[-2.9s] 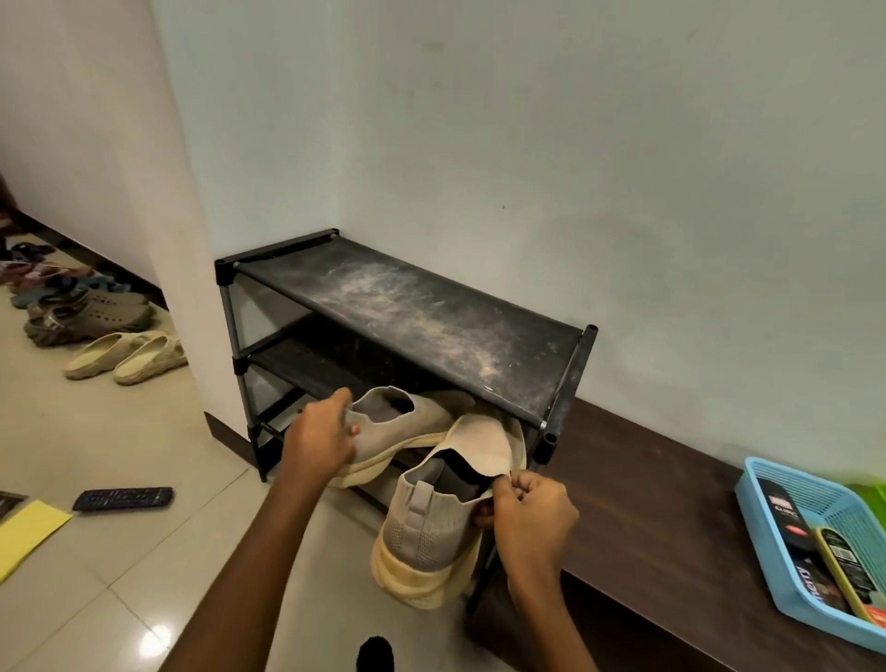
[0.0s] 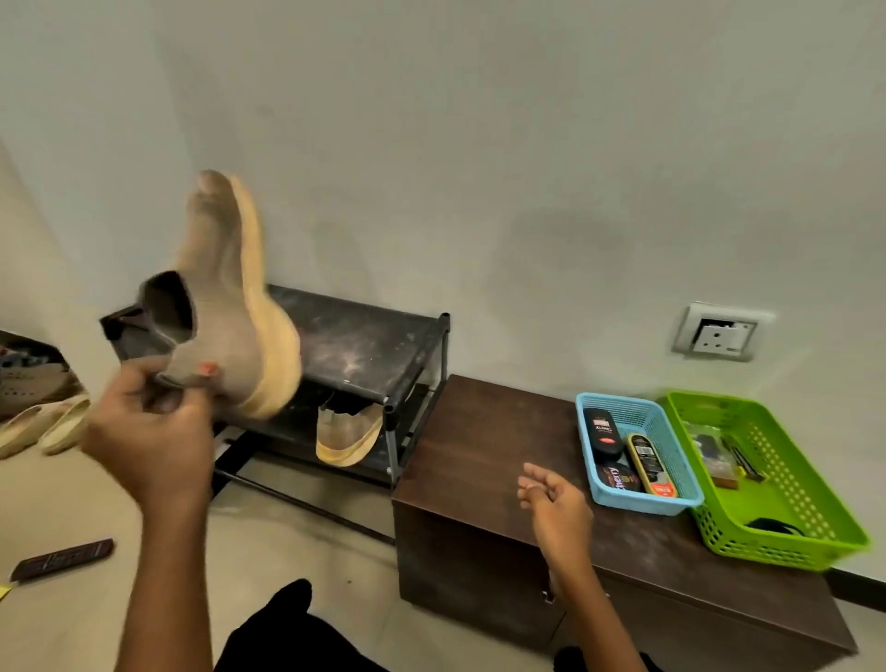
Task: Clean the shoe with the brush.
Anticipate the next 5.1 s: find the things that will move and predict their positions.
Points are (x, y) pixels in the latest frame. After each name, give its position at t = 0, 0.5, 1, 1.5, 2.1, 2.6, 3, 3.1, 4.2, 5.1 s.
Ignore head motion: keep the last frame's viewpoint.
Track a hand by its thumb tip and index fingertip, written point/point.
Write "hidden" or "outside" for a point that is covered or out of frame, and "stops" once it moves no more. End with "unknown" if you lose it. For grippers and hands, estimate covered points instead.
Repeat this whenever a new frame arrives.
beige slip-on shoe: (228, 305) (519, 416) (515, 433) (504, 447) (499, 450) (490, 436) (486, 420) (483, 420) (515, 442) (526, 435)
yellow shoe brush with black bristles: (651, 466) (651, 466) (651, 466) (651, 466) (642, 451) (585, 428) (476, 459) (468, 462) (535, 487) (587, 484)
left hand: (208, 360)/(186, 362) (496, 427)/(491, 423) (510, 467)/(498, 464) (476, 478)/(467, 473) (461, 471)/(462, 472) (452, 456)/(453, 457) (444, 470)/(447, 478) (448, 470)/(449, 478) (493, 489)/(492, 460) (517, 491)/(496, 428)
right hand: (528, 485)/(522, 465) (612, 483)/(611, 469) (638, 480)/(636, 470) (607, 459)/(604, 447) (640, 470)/(661, 456) (590, 415)/(600, 408) (458, 476)/(483, 441) (450, 485)/(474, 450) (517, 491)/(541, 465) (585, 468)/(596, 457)

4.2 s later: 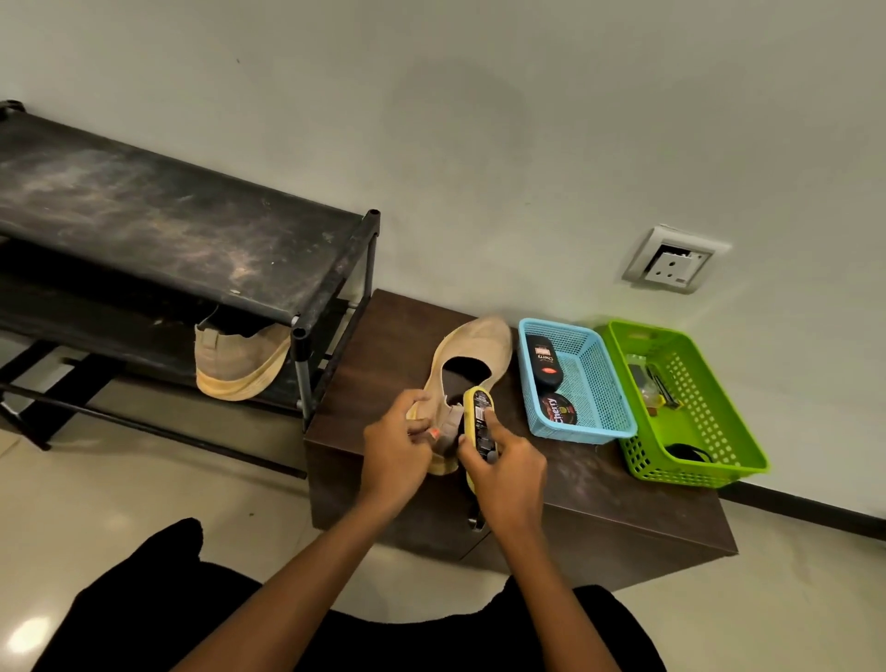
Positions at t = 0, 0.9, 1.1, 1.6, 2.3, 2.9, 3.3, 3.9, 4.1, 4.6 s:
beige slip-on shoe: (462, 377) (475, 369) (484, 388) (494, 357) (458, 365) (434, 369) (444, 366) (416, 364) (427, 367) (414, 369)
yellow shoe brush with black bristles: (480, 427) (542, 425) (559, 412) (497, 417) (489, 385) (475, 382) (503, 370) (467, 377) (491, 385) (442, 386)
left hand: (433, 430)/(434, 397) (461, 432)/(441, 360) (431, 459)/(467, 381) (463, 448)/(480, 398) (472, 399)/(441, 357) (454, 414)/(399, 342) (442, 419)/(385, 341) (412, 404)/(351, 349) stops
right hand: (462, 433)/(488, 402) (543, 409)/(553, 395) (555, 403)/(575, 381) (467, 433)/(494, 386) (473, 413)/(499, 362) (464, 406)/(487, 353) (481, 391)/(507, 343) (443, 398)/(474, 347) (471, 392)/(500, 349) (432, 415)/(451, 364)

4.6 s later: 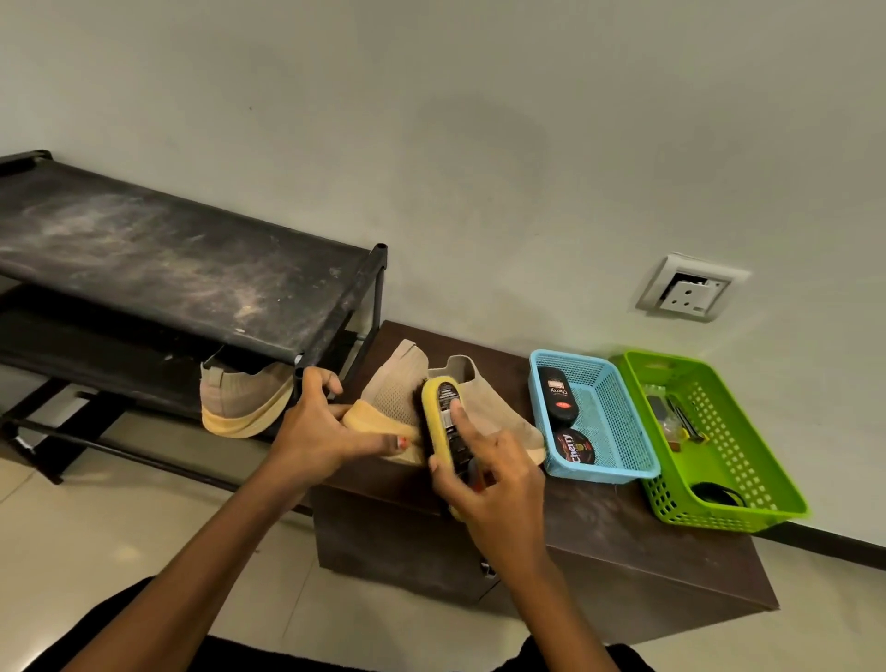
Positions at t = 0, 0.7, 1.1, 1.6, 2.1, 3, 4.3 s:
beige slip-on shoe: (418, 409) (431, 417) (435, 409) (421, 401) (416, 398) (417, 423) (412, 459)
yellow shoe brush with black bristles: (447, 427) (479, 428) (498, 421) (447, 420) (440, 429) (469, 438) (517, 451)
left hand: (411, 447)/(349, 387) (407, 465)/(382, 413) (411, 451)/(373, 416) (410, 438)/(377, 419) (398, 435)/(367, 428) (386, 464)/(342, 414) (352, 521)/(338, 427)
right hand: (437, 459)/(457, 404) (462, 442)/(482, 395) (473, 426)/(507, 386) (437, 446)/(461, 391) (423, 451)/(450, 396) (444, 453)/(466, 407) (500, 455)/(517, 426)

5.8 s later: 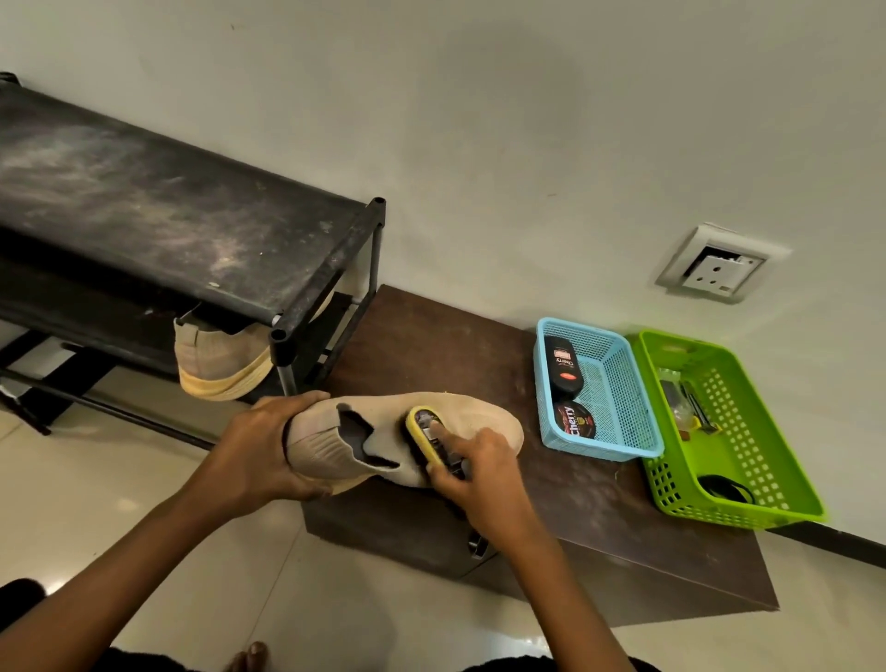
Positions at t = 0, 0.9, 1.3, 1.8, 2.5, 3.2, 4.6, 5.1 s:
beige slip-on shoe: (396, 438) (399, 429) (398, 427) (388, 425) (382, 431) (397, 430) (385, 459) (391, 438)
yellow shoe brush with black bristles: (432, 443) (489, 428) (490, 431) (417, 448) (426, 414) (447, 402) (434, 441) (468, 418)
left hand: (328, 495)/(328, 392) (320, 493)/(330, 386) (320, 488)/(330, 381) (321, 486)/(332, 379) (333, 485)/(350, 374) (329, 475)/(368, 376) (380, 454)/(392, 317) (378, 462)/(384, 313)
right hand: (431, 451)/(432, 411) (466, 442)/(485, 404) (468, 446)/(488, 409) (411, 480)/(417, 432) (418, 441)/(430, 387) (434, 423)/(454, 371) (434, 474)/(429, 400) (462, 452)/(461, 396)

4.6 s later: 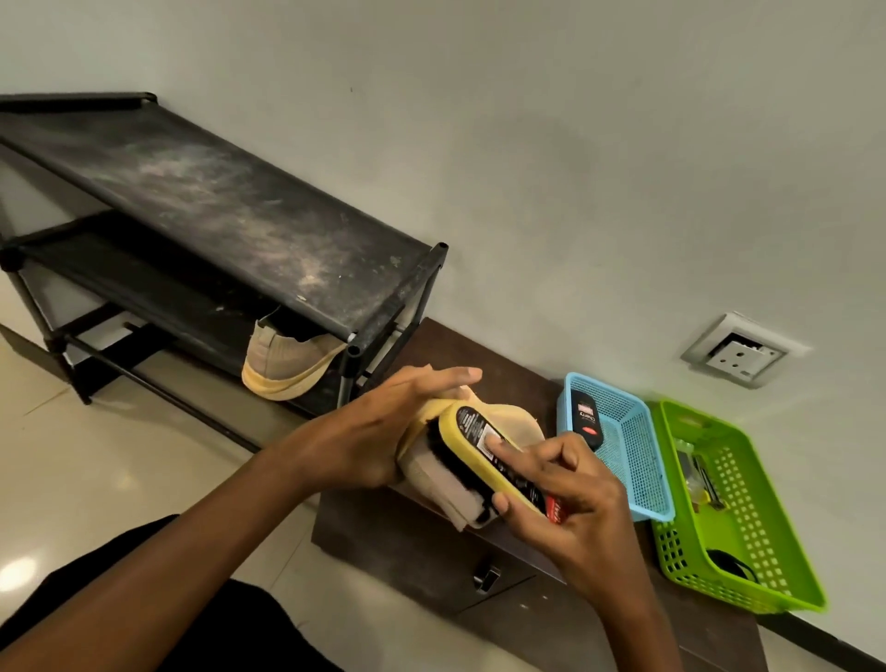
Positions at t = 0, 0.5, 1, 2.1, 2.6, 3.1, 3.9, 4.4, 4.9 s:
beige slip-on shoe: (446, 474) (451, 457) (460, 457) (459, 482) (465, 482) (445, 463) (428, 462) stops
yellow shoe brush with black bristles: (496, 464) (519, 451) (526, 441) (522, 448) (567, 458) (548, 460) (545, 496) (549, 490) (557, 490)
left hand: (433, 470)/(477, 354) (429, 477)/(467, 349) (426, 471)/(474, 356) (398, 480)/(495, 423) (401, 485)/(474, 433) (402, 483)/(421, 403) (363, 478)/(374, 402) (368, 482)/(379, 396) (384, 501)/(357, 392)
right hand: (493, 492)/(495, 429) (507, 480)/(517, 430) (508, 468)/(530, 416) (521, 460)/(536, 416) (560, 453)/(574, 426) (546, 448)/(557, 431) (554, 483)/(560, 475) (552, 476)/(540, 481) (560, 481)/(553, 476)

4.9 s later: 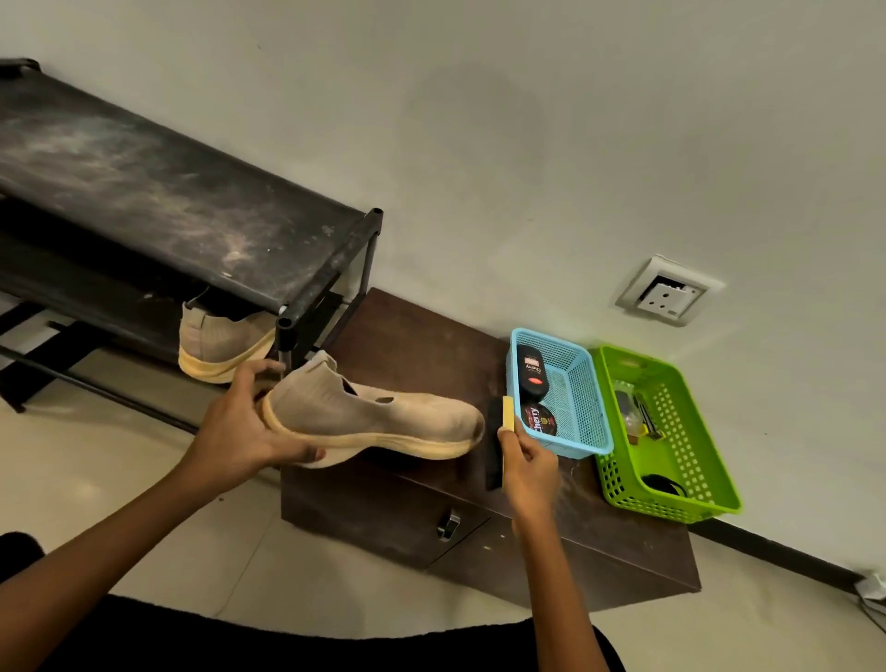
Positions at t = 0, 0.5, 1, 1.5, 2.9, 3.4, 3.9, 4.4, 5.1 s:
beige slip-on shoe: (374, 418) (376, 404) (371, 417) (358, 415) (480, 418) (469, 428) (467, 425) (436, 408) (432, 422)
yellow shoe brush with black bristles: (501, 436) (457, 415) (503, 424) (502, 446) (587, 449) (559, 431) (515, 432) (552, 439) (546, 436)
left hand: (328, 464)/(294, 363) (313, 444)/(296, 403) (304, 462)/(290, 396) (288, 445)/(282, 378) (417, 343)/(481, 314) (387, 379)/(370, 342) (470, 437)/(427, 409) (481, 430)/(403, 347) (438, 373)/(434, 353)
right hand: (503, 428)/(498, 424) (448, 433)/(460, 388) (498, 418)/(512, 395) (505, 429)/(501, 451) (607, 448)/(600, 444) (571, 413)/(559, 419) (529, 427)/(528, 414) (562, 432)/(567, 417) (558, 427)/(564, 413)

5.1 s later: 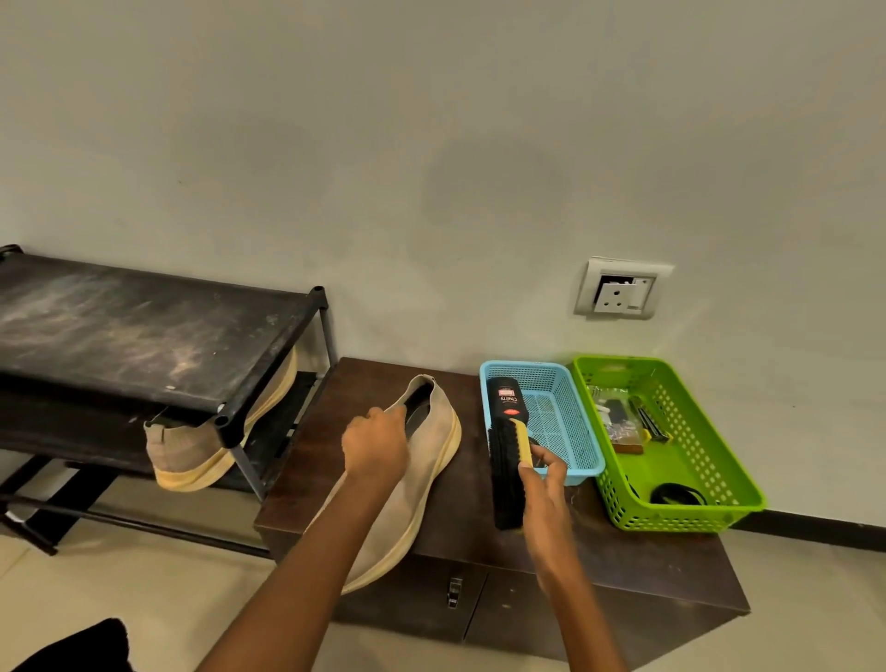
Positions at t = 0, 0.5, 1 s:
beige slip-on shoe: (401, 482) (372, 489) (387, 494)
left hand: (400, 429)/(394, 410) (372, 423)/(380, 423) (405, 444)/(407, 443)

